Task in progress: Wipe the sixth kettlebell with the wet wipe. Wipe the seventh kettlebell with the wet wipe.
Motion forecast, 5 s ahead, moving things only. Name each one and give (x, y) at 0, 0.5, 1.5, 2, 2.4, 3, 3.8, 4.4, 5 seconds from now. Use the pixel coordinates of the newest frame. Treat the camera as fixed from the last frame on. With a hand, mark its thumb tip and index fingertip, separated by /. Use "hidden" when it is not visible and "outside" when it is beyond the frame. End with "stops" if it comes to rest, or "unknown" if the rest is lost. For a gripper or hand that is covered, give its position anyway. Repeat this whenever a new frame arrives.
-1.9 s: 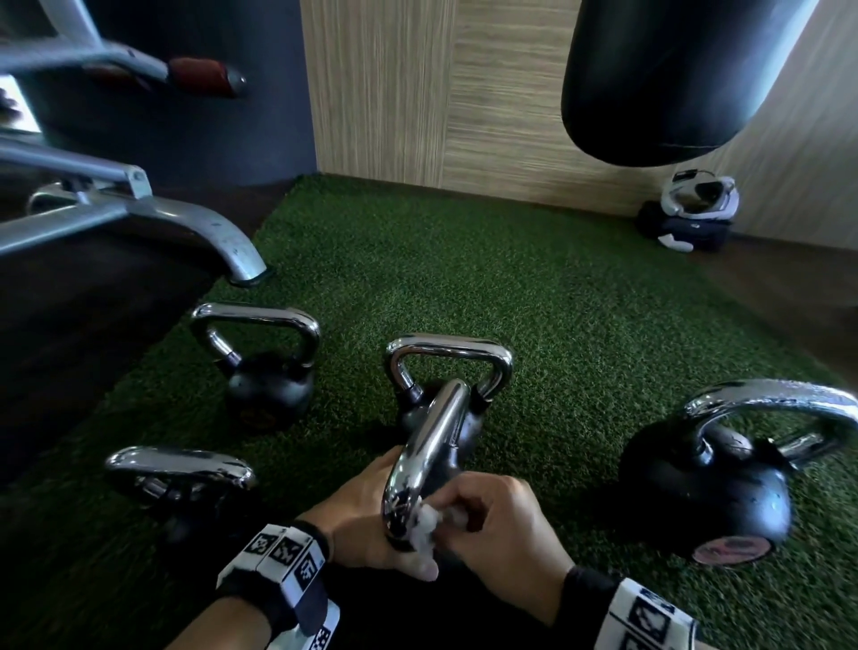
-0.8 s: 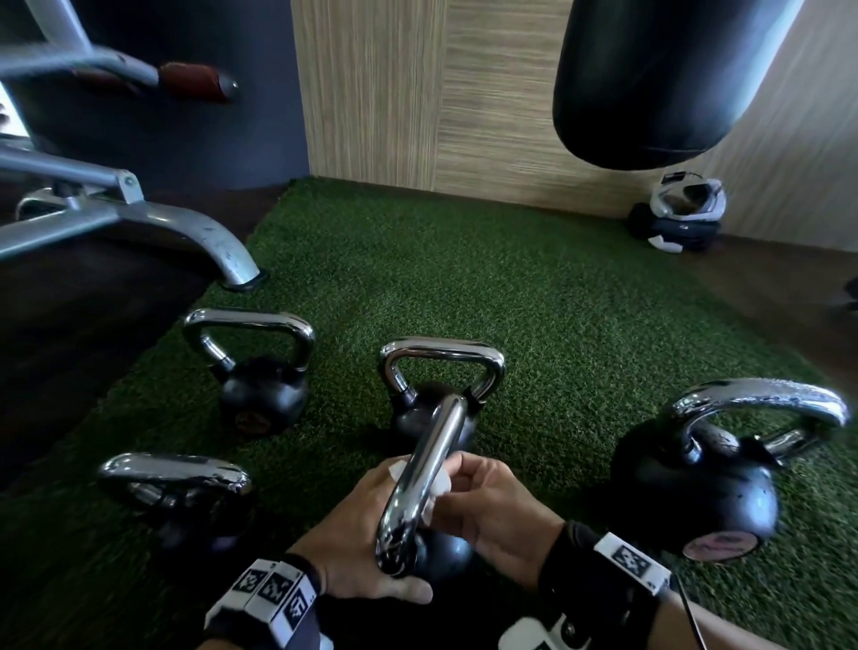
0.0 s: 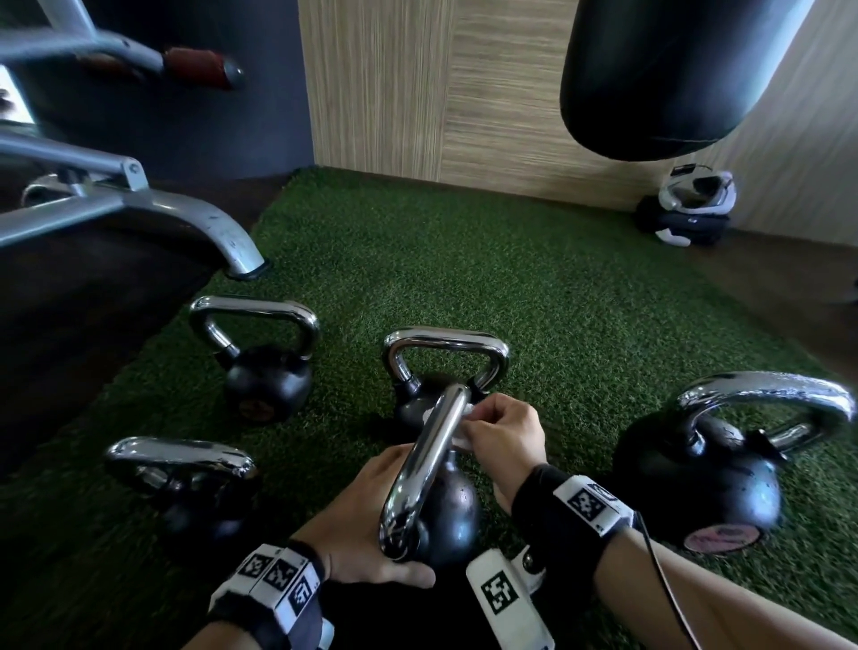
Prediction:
white wet wipe: (463, 429) (481, 431) (511, 450) (476, 436) (482, 608) outside outside outside outside
black kettlebell with chrome handle: (432, 492) (431, 491) (426, 497) (423, 500) (421, 510) stops
right hand: (454, 429)/(464, 422) (471, 426)/(474, 413) (511, 470)/(518, 458) (492, 438)/(470, 428) outside/(424, 599) outside outside outside outside

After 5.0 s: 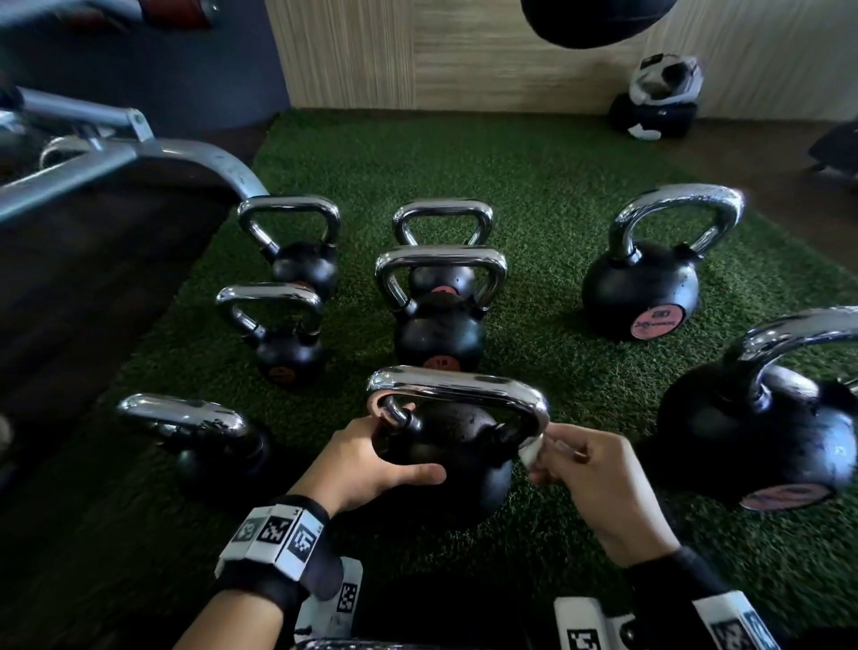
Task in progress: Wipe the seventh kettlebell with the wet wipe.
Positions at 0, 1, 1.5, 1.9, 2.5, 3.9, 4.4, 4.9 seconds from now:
white wet wipe: (531, 450) (522, 343) (470, 362) (407, 372) (372, 434) (435, 350) (438, 360) (439, 453)
left hand: (442, 474)/(411, 424) (509, 330)/(531, 339) (466, 367)/(485, 334) (406, 369)/(420, 346) (370, 419)/(367, 442) (432, 349)/(416, 373) (445, 372)/(441, 365) (448, 466)/(423, 451)
right hand: (533, 443)/(520, 447) (530, 343)/(559, 342) (528, 461)/(534, 408) (482, 456)/(487, 426) (483, 455)/(489, 426) (469, 437)/(468, 388) stops

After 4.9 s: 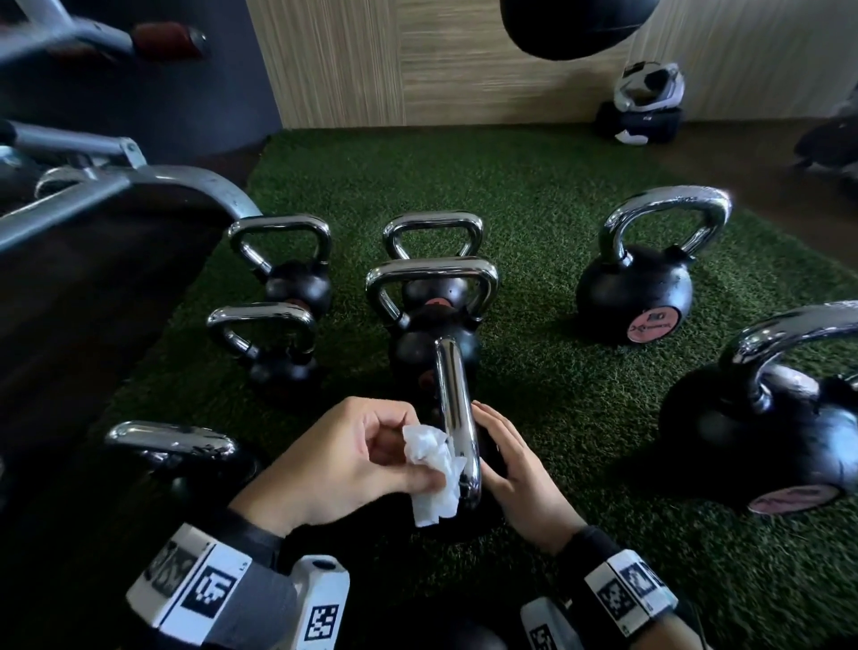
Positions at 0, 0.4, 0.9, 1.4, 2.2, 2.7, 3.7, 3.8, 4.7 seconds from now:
white wet wipe: (433, 472) (440, 514) (418, 416) (492, 380) (475, 389) (479, 374) (467, 371) (468, 368) (463, 461)
left hand: (442, 484)/(417, 471) (446, 512)/(436, 517) (423, 444)/(419, 424) (446, 429)/(472, 372) (480, 503)/(459, 402) (472, 509)/(460, 411) (472, 500)/(452, 400) (472, 495)/(456, 402) (460, 517)/(480, 434)
right hand: (466, 455)/(463, 405) (466, 454)/(463, 404) (509, 409)/(502, 399) (496, 406)/(485, 380) (468, 391)/(478, 386) (472, 376)/(471, 350) (479, 394)/(463, 375) (472, 394)/(462, 375) (461, 469)/(446, 433)

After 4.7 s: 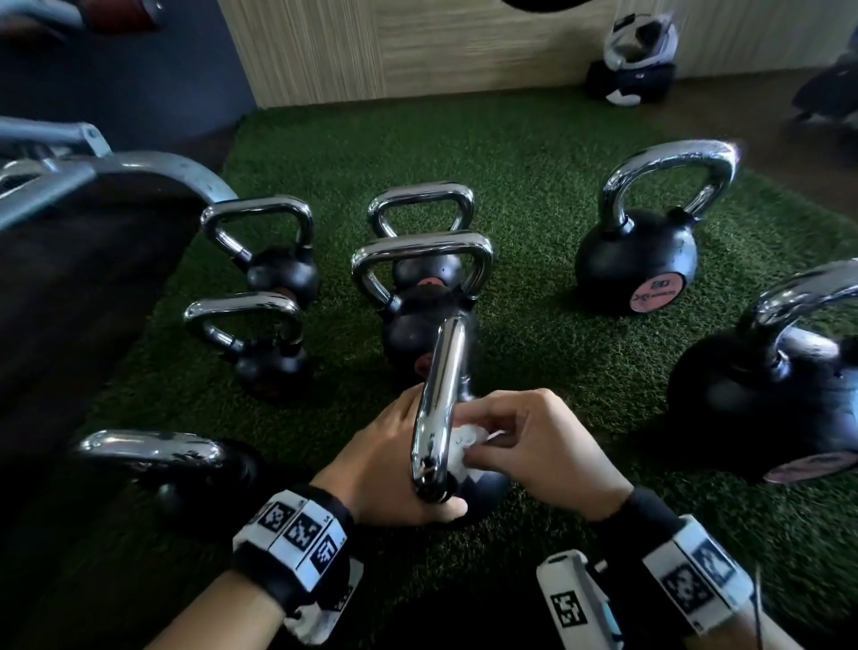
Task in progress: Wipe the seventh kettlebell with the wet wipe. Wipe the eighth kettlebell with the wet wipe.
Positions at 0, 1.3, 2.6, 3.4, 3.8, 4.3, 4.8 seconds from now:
white wet wipe: (465, 450) (438, 379) (474, 375) (502, 379) (536, 414) (611, 466) outside
black kettlebell with chrome handle: (446, 432) (446, 434) (448, 434) (450, 438) (455, 448) (452, 466) (452, 466)
left hand: (466, 509)/(481, 419) (471, 512)/(458, 386) (459, 526)/(452, 395) (424, 474)/(441, 359) (396, 446)/(369, 421) (316, 548)/(353, 502) outside
right hand: (464, 458)/(445, 422) (441, 412)/(473, 371) (460, 384)/(469, 361) (465, 407)/(467, 374) (484, 436)/(494, 385) (602, 514)/(579, 459) outside

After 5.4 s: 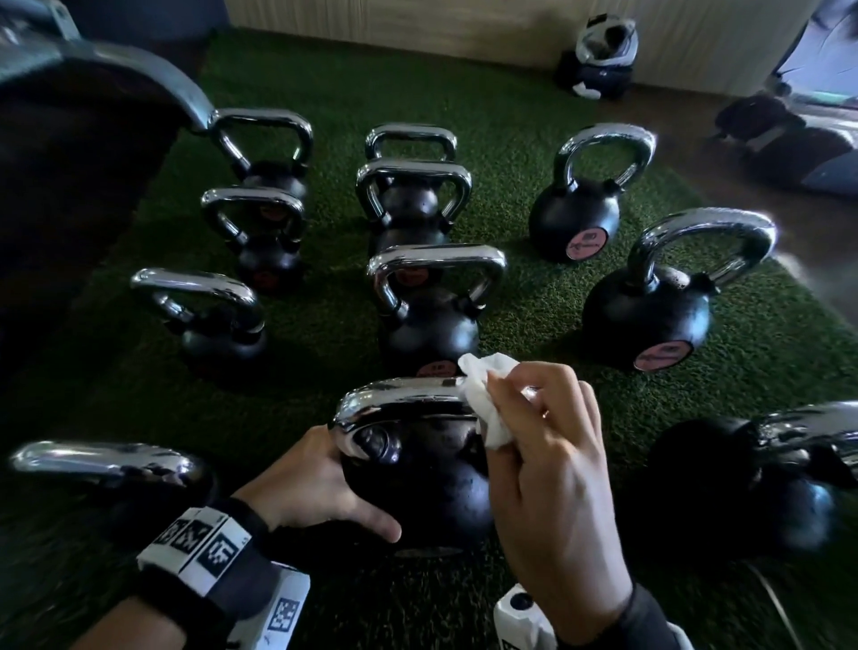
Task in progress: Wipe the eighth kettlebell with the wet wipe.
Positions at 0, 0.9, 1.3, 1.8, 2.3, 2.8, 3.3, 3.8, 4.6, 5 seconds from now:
white wet wipe: (489, 394) (555, 459) (612, 453) (515, 483) (442, 381) (397, 384) (327, 429) (343, 460) (393, 392) (393, 362)
larger black kettlebell with chrome handle: (418, 465) (430, 463) (438, 476) (438, 476) (453, 448) (447, 446) (439, 454) (442, 457) (434, 457) (433, 458)
left hand: (398, 539)/(414, 462) (404, 542)/(421, 430) (375, 521)/(348, 497) (515, 456)/(516, 442) (428, 386)/(436, 344) (385, 405)/(394, 375) (315, 432)/(320, 411) (369, 464)/(371, 459) (389, 396)/(386, 376) (396, 358)/(394, 341)
right hand: (515, 424)/(491, 376) (551, 485)/(542, 486) (636, 490)/(600, 451) (489, 501)/(520, 440) (506, 468)/(525, 418) (479, 455)/(492, 436) (483, 456)/(495, 439) (480, 458)/(493, 432) (460, 483)/(457, 425) (463, 482)/(462, 419)

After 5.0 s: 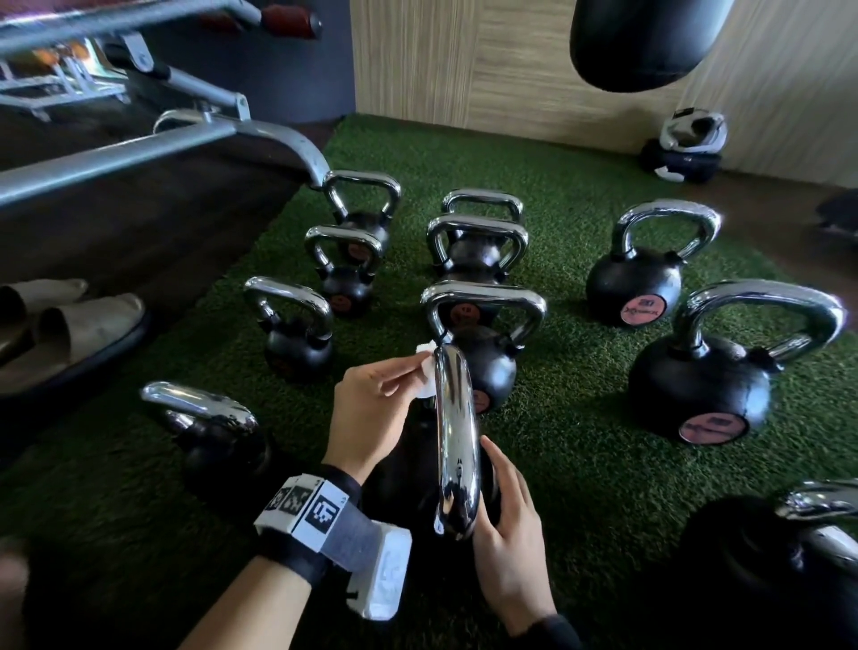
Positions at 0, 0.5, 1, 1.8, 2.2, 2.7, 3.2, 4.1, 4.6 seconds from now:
white wet wipe: (425, 370) (434, 384) (429, 494) (406, 451) (439, 422) (505, 388) (478, 377) (477, 354) (461, 393)
left hand: (428, 366)/(429, 353) (429, 395)/(429, 373) (423, 494)/(426, 479) (400, 454)/(405, 440) (426, 427)/(417, 406) (402, 463)/(400, 389) (482, 524)/(426, 426) (452, 535)/(433, 419) (458, 514)/(429, 412)
right hand: (469, 487)/(480, 436) (470, 485)/(481, 438) (464, 481)/(480, 440) (501, 430)/(496, 421) (452, 472)/(467, 382) (503, 411)/(518, 376) (473, 398)/(476, 371) (482, 380)/(473, 356) (472, 418)/(460, 395)

